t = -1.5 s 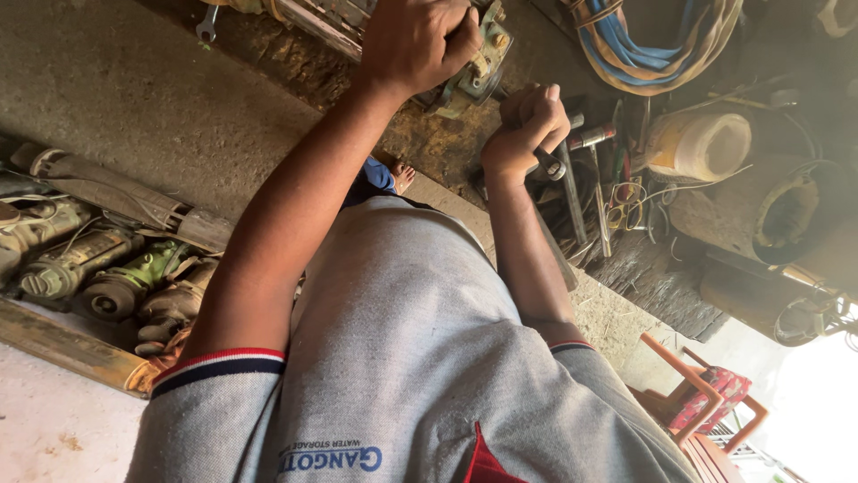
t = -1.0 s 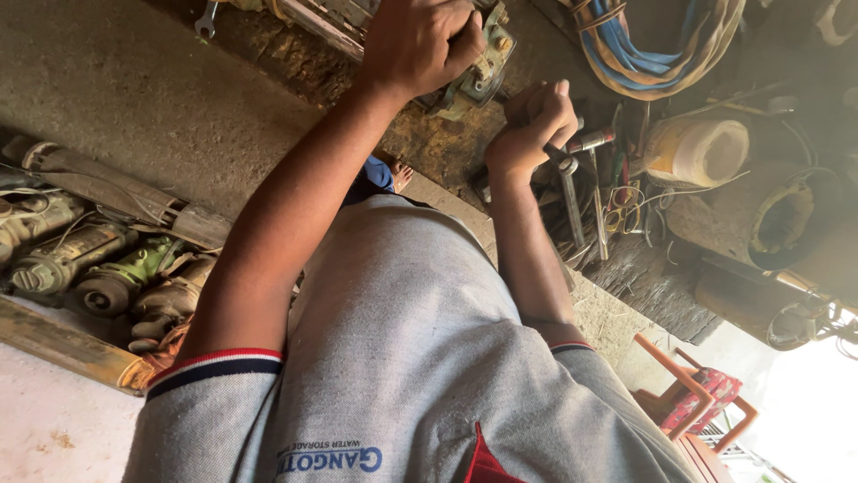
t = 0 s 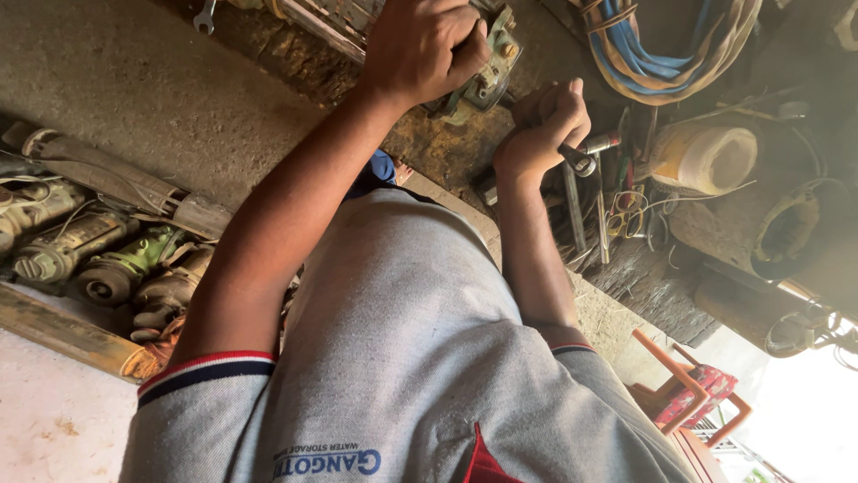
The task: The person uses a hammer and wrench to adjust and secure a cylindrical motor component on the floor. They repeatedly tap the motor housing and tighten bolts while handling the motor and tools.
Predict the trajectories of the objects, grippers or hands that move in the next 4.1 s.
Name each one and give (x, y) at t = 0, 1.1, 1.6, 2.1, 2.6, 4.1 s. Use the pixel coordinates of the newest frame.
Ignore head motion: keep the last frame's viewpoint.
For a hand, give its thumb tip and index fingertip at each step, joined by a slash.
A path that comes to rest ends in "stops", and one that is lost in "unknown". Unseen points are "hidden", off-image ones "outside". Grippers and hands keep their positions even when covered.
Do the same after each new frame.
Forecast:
rusty cylindrical pump motor: (346, 27) (332, 24) (372, 23) (380, 36) (393, 28) outside
long metal socket wrench: (551, 137) (525, 168) (550, 154) stops
left hand: (477, 29)/(458, 43) (481, 21)/outside (258, 114)/(238, 98) (197, 112)/(190, 101) (250, 7)/outside outside
right hand: (577, 87)/(556, 125) (478, 148)/(489, 116) (527, 84)/(538, 64) (551, 94)/(546, 85) (548, 96)/(574, 73) (501, 147)/(518, 135)

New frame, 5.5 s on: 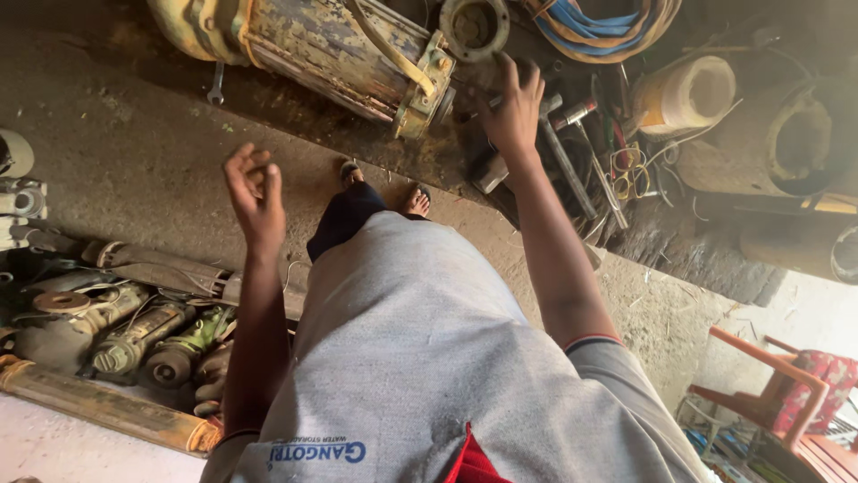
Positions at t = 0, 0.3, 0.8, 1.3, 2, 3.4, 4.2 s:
rusty cylindrical pump motor: (315, 47) (315, 47) (315, 47) (295, 48) (292, 23) (293, 1) (294, 17)
round teal motor end cap: (473, 24) (482, 34) (491, 113) (446, 107) (453, 99) (452, 86) (453, 85)
left hand: (273, 167)/(249, 145) (319, 182)/(301, 158) (388, 164)/(383, 136) (418, 89)/(410, 57) (428, 65)/(424, 25) (430, 52)/(423, 14) (439, 89)/(434, 9)
right hand: (477, 95)/(501, 59) (472, 66)/(497, 38) (524, 133)/(551, 88) (431, 121)/(468, 79) (434, 134)/(477, 70) (433, 125)/(479, 58) (432, 127)/(482, 57)

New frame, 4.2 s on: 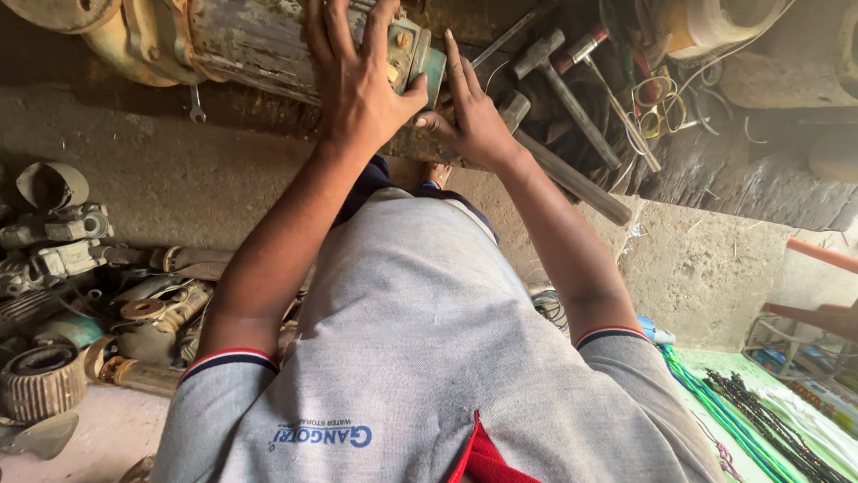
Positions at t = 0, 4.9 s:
round teal motor end cap: (429, 74) (382, 148)
large wooden-handled sledgehammer: (556, 166) (490, 218)
right hand: (417, 121)/(456, 34) (484, 184)/(497, 158)

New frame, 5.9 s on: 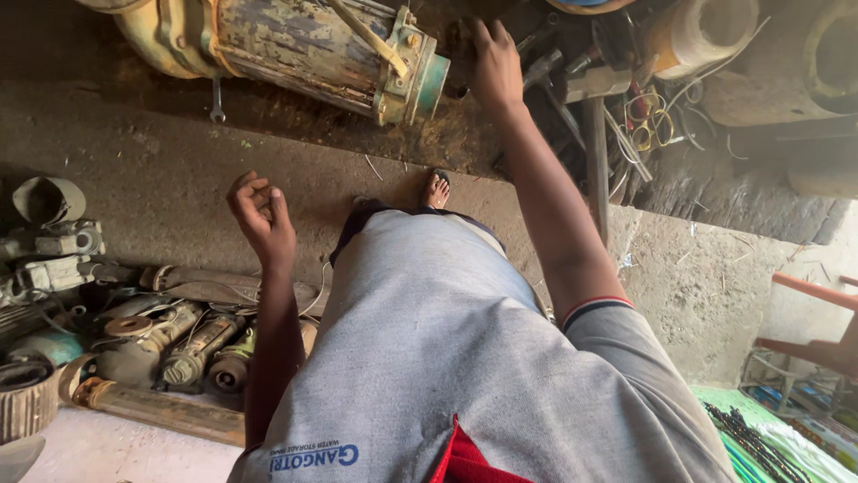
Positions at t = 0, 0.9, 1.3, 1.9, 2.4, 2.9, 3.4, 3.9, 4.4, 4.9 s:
left hand: (275, 193)/(261, 184) (277, 194)/(262, 183) (268, 189)/(254, 178) (264, 182)/(251, 171) (261, 174)/(249, 163) (259, 171)/(249, 161) (259, 168)/(248, 158) (258, 168)/(248, 156) (260, 167)/(251, 156) (265, 166)/(255, 154)
right hand: (475, 51)/(470, 19) (435, 133)/(444, 128) (443, 130)/(452, 131) (460, 128)/(462, 124) (465, 123)/(466, 137) (461, 127)/(454, 149) (458, 127)/(446, 147) (459, 125)/(447, 148) (457, 127)/(444, 148) (466, 126)/(456, 152)

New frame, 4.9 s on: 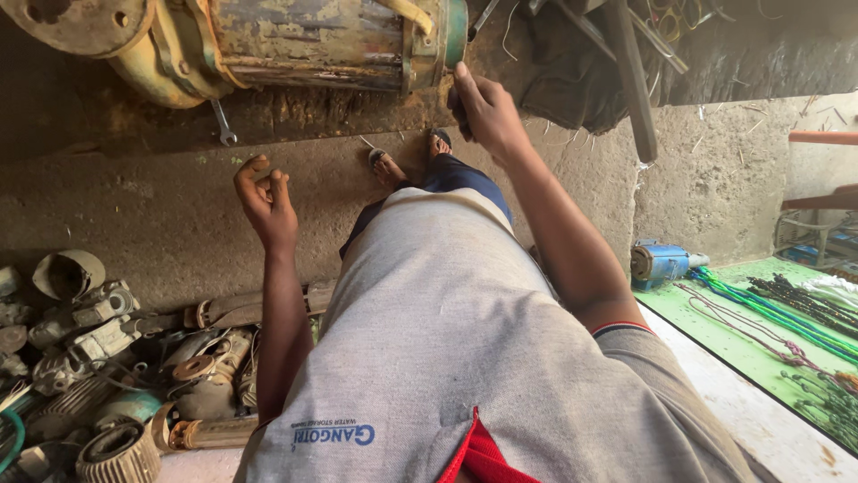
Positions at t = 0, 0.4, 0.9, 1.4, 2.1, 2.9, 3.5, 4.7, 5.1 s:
rusty cylindrical pump motor: (275, 40) (275, 40) (283, 22) (275, 32) (258, 23) (255, 20) (231, 20) (231, 20) (217, 22)
large wooden-handled sledgehammer: (631, 70) (631, 70) (632, 17) (607, 101) (531, 108) (487, 105) (620, 34) (600, 38) (600, 38)
left hand: (276, 170)/(262, 161) (351, 128)/(343, 118) (422, 69)/(412, 3) (402, 63)/(401, 3) (410, 46)/outside (378, 35)/outside (343, 124)/(325, 82) (288, 9)/outside outside
right hand: (470, 68)/(465, 99) (574, 23)/(584, 23) (600, 32)/(635, 6) (575, 84)/(585, 65) (517, 87)/(530, 82) (466, 94)/(479, 76) (593, 19)/outside outside (433, 2)/outside

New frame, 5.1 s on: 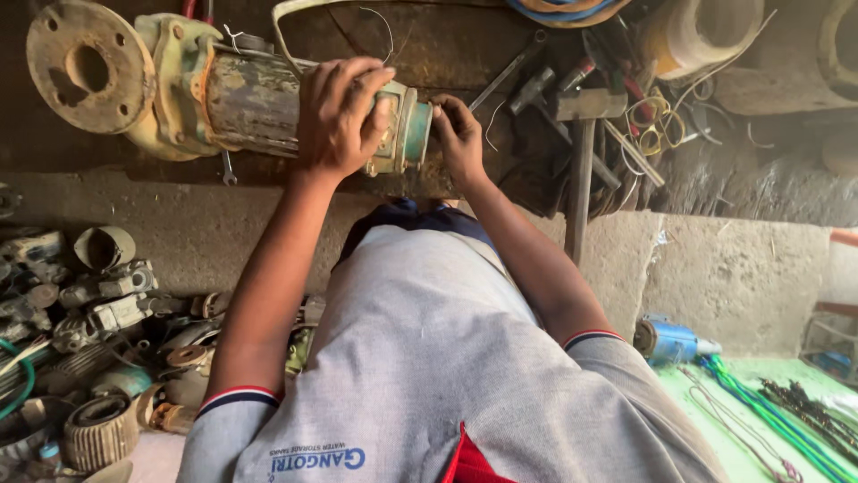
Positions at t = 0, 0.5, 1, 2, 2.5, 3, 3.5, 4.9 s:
left hand: (387, 95)/(387, 69) (372, 101)/(372, 77) (371, 103)/(371, 78) (376, 103)/(376, 87) stops
right hand: (436, 107)/(432, 99) (434, 112)/(432, 106) (433, 123)/(431, 116) (428, 150)/(429, 144) (432, 129)/(426, 124) (431, 144)/(436, 131) (433, 141)/(432, 133) (433, 129)/(427, 144)

